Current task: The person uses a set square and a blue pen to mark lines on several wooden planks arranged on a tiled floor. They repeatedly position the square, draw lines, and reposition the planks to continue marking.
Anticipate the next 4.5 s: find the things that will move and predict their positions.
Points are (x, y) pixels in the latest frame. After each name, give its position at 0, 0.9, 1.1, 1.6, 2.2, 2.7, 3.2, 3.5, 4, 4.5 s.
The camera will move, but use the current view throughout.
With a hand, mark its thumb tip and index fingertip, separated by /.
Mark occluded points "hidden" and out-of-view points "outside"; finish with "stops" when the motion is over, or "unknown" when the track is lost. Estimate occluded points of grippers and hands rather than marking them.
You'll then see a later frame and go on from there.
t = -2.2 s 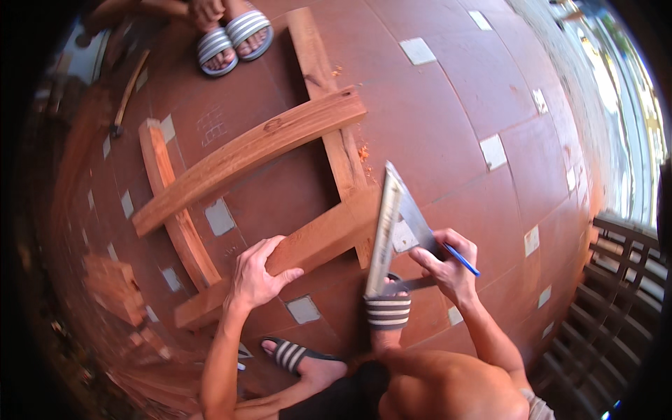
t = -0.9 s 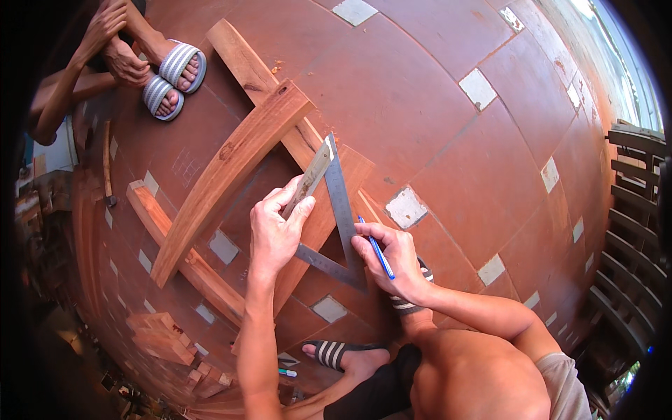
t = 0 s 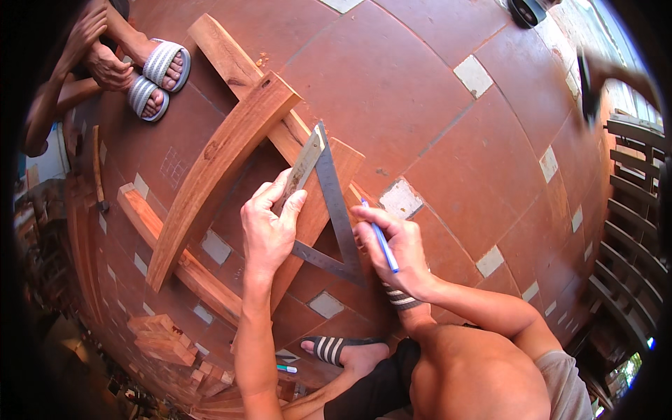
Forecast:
metal triangular set square: (336, 205) (338, 202) (338, 203) (321, 186) (446, 56) (459, 49) (464, 52) (476, 54) (473, 44) (399, 88)
blue pen: (381, 239) (380, 166) (378, 186) (384, 246) (481, 151) (498, 146) (490, 142) (514, 135) (515, 126) (492, 172)
wooden plank: (301, 233) (301, 233) (301, 233) (301, 233) (281, 267) (188, 332) (243, 317) (237, 314) (254, 280) (275, 264)
left hand: (302, 192)/(293, 168) (305, 193)/(297, 168) (303, 193)/(295, 168) (284, 202)/(269, 172) (277, 259)/(295, 254) (163, 323)/(173, 303) (197, 331)/(191, 338) (219, 318)/(210, 314) (249, 312)/(242, 278) (254, 289)/(257, 260)
right hand: (358, 226)/(356, 213) (352, 159)/(346, 145) (352, 177)/(349, 164) (358, 231)/(355, 230) (464, 125)/(449, 136) (474, 114)/(458, 123) (479, 110)/(464, 124) (489, 104)/(475, 109) (491, 98)/(478, 102) (447, 133)/(444, 154)

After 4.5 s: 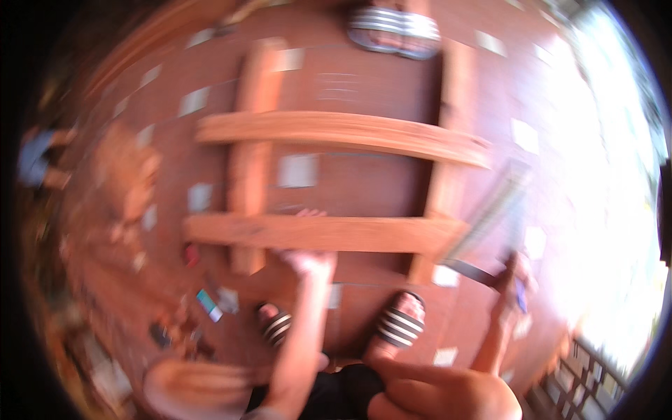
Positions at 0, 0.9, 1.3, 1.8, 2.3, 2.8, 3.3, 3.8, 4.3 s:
metal triangular set square: (514, 215) (375, 242) (373, 214) (374, 210) (373, 210) (373, 211) (378, 214) (378, 216) (383, 211)
blue pen: (520, 292) (517, 252) (492, 253) (488, 252) (489, 246) (499, 242) (457, 267) (457, 263) (472, 277)
wooden plank: (323, 233) (326, 248) stops
left hand: (275, 232)/(301, 214) (363, 303)/(384, 291) (378, 274)/(394, 264) (380, 272)/(393, 263) (371, 279)/(394, 261) (375, 280)/(398, 262) (387, 273)/(402, 260) (384, 276)/(403, 261) (387, 277)/(409, 260)
right hand: (517, 256)/(501, 265) (521, 238)/(503, 220) (472, 240)/(473, 239) (463, 239)/(464, 243) (464, 231)/(465, 247) (473, 229)/(474, 246) (443, 253)/(446, 242) (443, 248)/(444, 241) (458, 262)/(456, 260)

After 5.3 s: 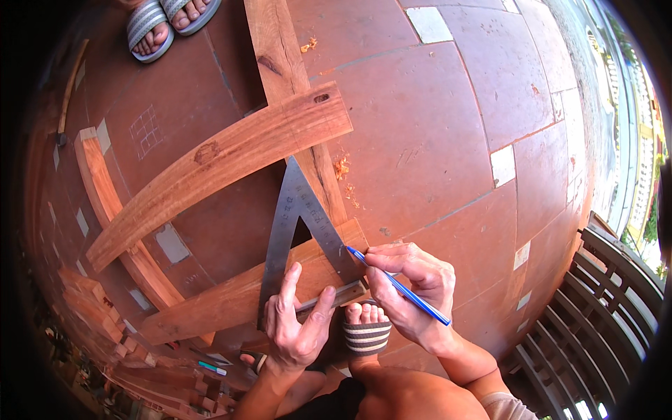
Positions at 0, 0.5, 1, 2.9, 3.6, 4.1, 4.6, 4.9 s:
metal triangular set square: (280, 237) (277, 235) (281, 236) (304, 257) (354, 366) (334, 352) (298, 298) (283, 287)
blue pen: (399, 287) (410, 308) (412, 283) (431, 324) (405, 356) (407, 326) (400, 282) (345, 275)
wooden plank: (250, 295) (250, 295) (250, 295) (250, 295) (252, 275) (252, 252) (273, 238) (273, 238)
left hand: (324, 300)/(330, 286) (323, 302)/(331, 286) (329, 298)/(339, 283) (340, 314)/(350, 300) (241, 312)/(217, 283) (253, 280)/(214, 253) (182, 294)/(179, 258) (264, 247)/(255, 205)
right hand: (373, 270)/(367, 261) (386, 297)/(383, 290) (385, 266)/(381, 259) (408, 307)/(406, 296) (368, 352)/(388, 347) (363, 328)/(383, 320) (354, 275)/(363, 267) (329, 270)/(336, 243)

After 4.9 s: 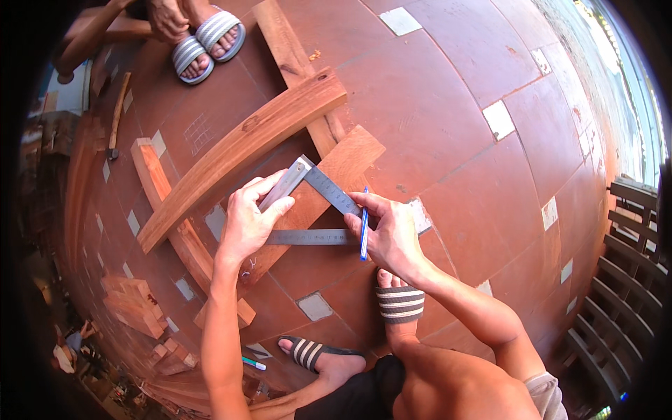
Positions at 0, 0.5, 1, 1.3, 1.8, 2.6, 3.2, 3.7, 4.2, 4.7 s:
metal triangular set square: (310, 237) (321, 228) (321, 227) (322, 226) (331, 227) (335, 226) (354, 206) stops
blue pen: (364, 225) (382, 224) (384, 225) (386, 224) (382, 162) (422, 192) (446, 178) (412, 139) (399, 126) (413, 151)
left hand: (293, 201)/(285, 171) (299, 185)/(293, 161) (300, 185)/(295, 162) (299, 185)/(295, 161) (302, 184)/(296, 160) (301, 180)/(295, 157) (319, 157)/(313, 137) (323, 162)/(317, 141) stops
right hand: (348, 218)/(354, 198) (365, 216)/(369, 199) (368, 215)/(374, 196) (373, 212)/(377, 193) (353, 153)/(352, 152) (401, 186)/(399, 187) (426, 169)/(424, 173) (383, 127)/(381, 130) (374, 125)/(373, 124) (390, 147)/(388, 145)

